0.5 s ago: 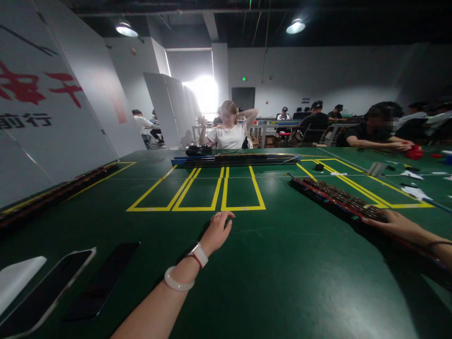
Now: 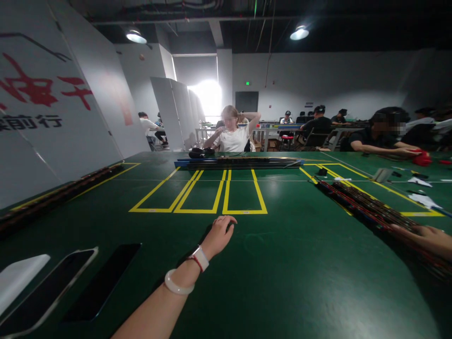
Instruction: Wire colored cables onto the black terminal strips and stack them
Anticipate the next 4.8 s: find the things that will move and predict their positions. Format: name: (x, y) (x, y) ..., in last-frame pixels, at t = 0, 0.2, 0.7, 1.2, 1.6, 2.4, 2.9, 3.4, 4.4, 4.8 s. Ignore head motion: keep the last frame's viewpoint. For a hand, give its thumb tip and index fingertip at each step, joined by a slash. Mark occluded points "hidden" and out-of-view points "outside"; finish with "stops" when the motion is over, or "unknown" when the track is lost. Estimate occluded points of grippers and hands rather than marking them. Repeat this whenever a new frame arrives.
black terminal strip with colored wires: (367, 202) (369, 202) (371, 204) (372, 205) (368, 202) (269, 197) (183, 224) (175, 229) (179, 230) (180, 229)
black terminal strip with red wiring: (360, 210) (362, 210) (368, 215) (369, 216) (365, 217) stops
left hand: (233, 226)/(237, 224) (234, 226)/(237, 224) (235, 227)/(239, 224) (236, 229)/(239, 227) (236, 228)/(239, 228) (239, 232)/(247, 229) (267, 281)/(269, 277) (266, 279)/(267, 277) (257, 262)/(254, 262) (257, 260)/(254, 260)
right hand: (393, 224)/(401, 228) (403, 229)/(413, 233) (397, 230)/(410, 231) (394, 229)/(412, 238) (403, 225)/(416, 228) (297, 209)/(301, 198) (207, 232)/(216, 222) (217, 225)/(218, 215) (246, 239)/(243, 238) (244, 238)/(245, 237)

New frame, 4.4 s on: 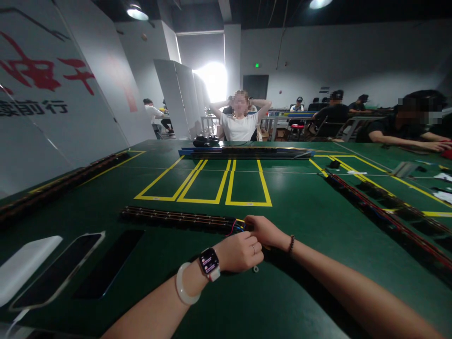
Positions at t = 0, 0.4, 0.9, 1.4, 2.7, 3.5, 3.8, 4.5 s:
black terminal strip with colored wires: (180, 219) (181, 219) (181, 220) (182, 220) (179, 216) (177, 214) (177, 215) (177, 211)
left hand: (259, 257)/(256, 257) (259, 255)/(256, 255) (258, 254)/(255, 255) (259, 255)/(254, 255) (253, 230)/(254, 239) (253, 225)/(252, 230) (252, 224)/(251, 227) (250, 220)/(249, 227)
right hand: (248, 232)/(245, 231) (246, 231)/(248, 230) (248, 233)/(249, 231) (251, 234)/(249, 228) (249, 226)/(247, 223) stops

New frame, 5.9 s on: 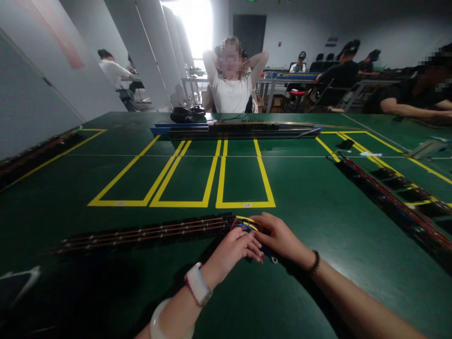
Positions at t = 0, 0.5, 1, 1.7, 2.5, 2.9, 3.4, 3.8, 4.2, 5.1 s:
black terminal strip with colored wires: (152, 234) (151, 246) (145, 240) (149, 254) (155, 239) (142, 241) (140, 240) (138, 241) (143, 237) (141, 241)
left hand: (257, 232)/(257, 237) (256, 240)/(259, 244) (255, 235)/(254, 251) (261, 241)/(253, 258) (256, 243)/(247, 258) (253, 241)/(249, 254) (254, 240)/(249, 253) (255, 238)/(253, 248) (253, 239)/(254, 248) (252, 241)/(251, 248)
right hand: (254, 233)/(247, 224) (262, 243)/(255, 228) (265, 244)/(270, 249) (268, 242)/(275, 247) (259, 239)/(270, 251) (260, 241)/(270, 250) (259, 241)/(267, 251) (258, 219)/(260, 224) (246, 206)/(252, 206) (262, 255)/(252, 251)

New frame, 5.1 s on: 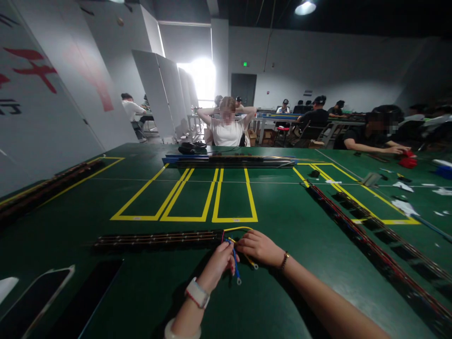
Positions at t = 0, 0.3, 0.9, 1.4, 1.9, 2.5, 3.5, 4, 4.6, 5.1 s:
left hand: (236, 242)/(236, 249) (236, 243)/(237, 247) (236, 249)/(236, 250) (234, 246)/(233, 258) (221, 236)/(221, 245) (217, 231)/(215, 232) (227, 234)/(228, 234) (237, 246)/(238, 237) (236, 249)/(235, 261) (237, 247)/(237, 250)
right hand: (243, 252)/(236, 251) (241, 242)/(233, 236) (208, 237)/(205, 231) (246, 230)/(246, 230) (246, 230)/(246, 231) (247, 230)/(246, 231) (247, 232)/(247, 231) (246, 232)/(244, 230) (242, 243)/(241, 242) (241, 248)/(239, 250)

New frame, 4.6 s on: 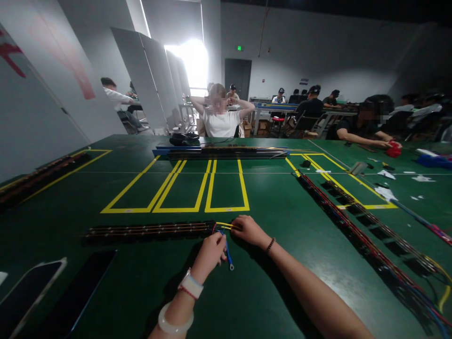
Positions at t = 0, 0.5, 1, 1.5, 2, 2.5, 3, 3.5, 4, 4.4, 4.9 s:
left hand: (228, 236)/(226, 247) (229, 234)/(229, 238) (229, 235)/(230, 240) (229, 232)/(233, 239) (229, 232)/(231, 238) (222, 228)/(233, 240) unknown
right hand: (234, 230)/(232, 229) (232, 235)/(230, 237) (230, 239)/(227, 244) (232, 216)/(239, 218) (235, 241)/(228, 241) (227, 233)/(220, 230) (203, 228)/(198, 224) (234, 224)/(230, 219) (237, 223)/(236, 222) stops

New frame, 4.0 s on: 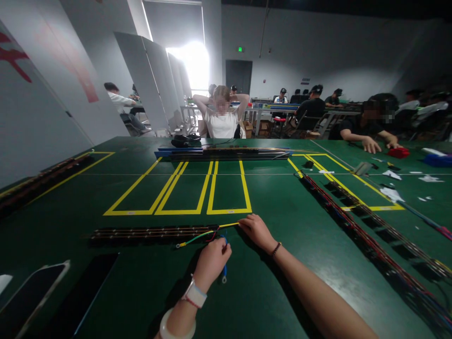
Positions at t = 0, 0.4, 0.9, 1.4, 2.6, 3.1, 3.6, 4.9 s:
black terminal strip with colored wires: (157, 234) (155, 234) (154, 234) (154, 233) (198, 183) (199, 181) (201, 181) (208, 178)
black terminal strip with red wiring: (349, 223) (349, 223) (349, 223) (349, 223) (349, 223) (349, 223) (349, 223) (341, 212)
left hand: (229, 246)/(227, 254) (212, 233)/(210, 232) (227, 239)/(231, 234) (235, 250)/(239, 256) unknown
right hand: (239, 225)/(238, 224) (239, 225)/(239, 225) (240, 225)/(239, 226) (236, 225)/(234, 218) (231, 185)/(233, 176) (233, 187)/(233, 179) (234, 184)/(234, 179) (357, 238)/(373, 242)

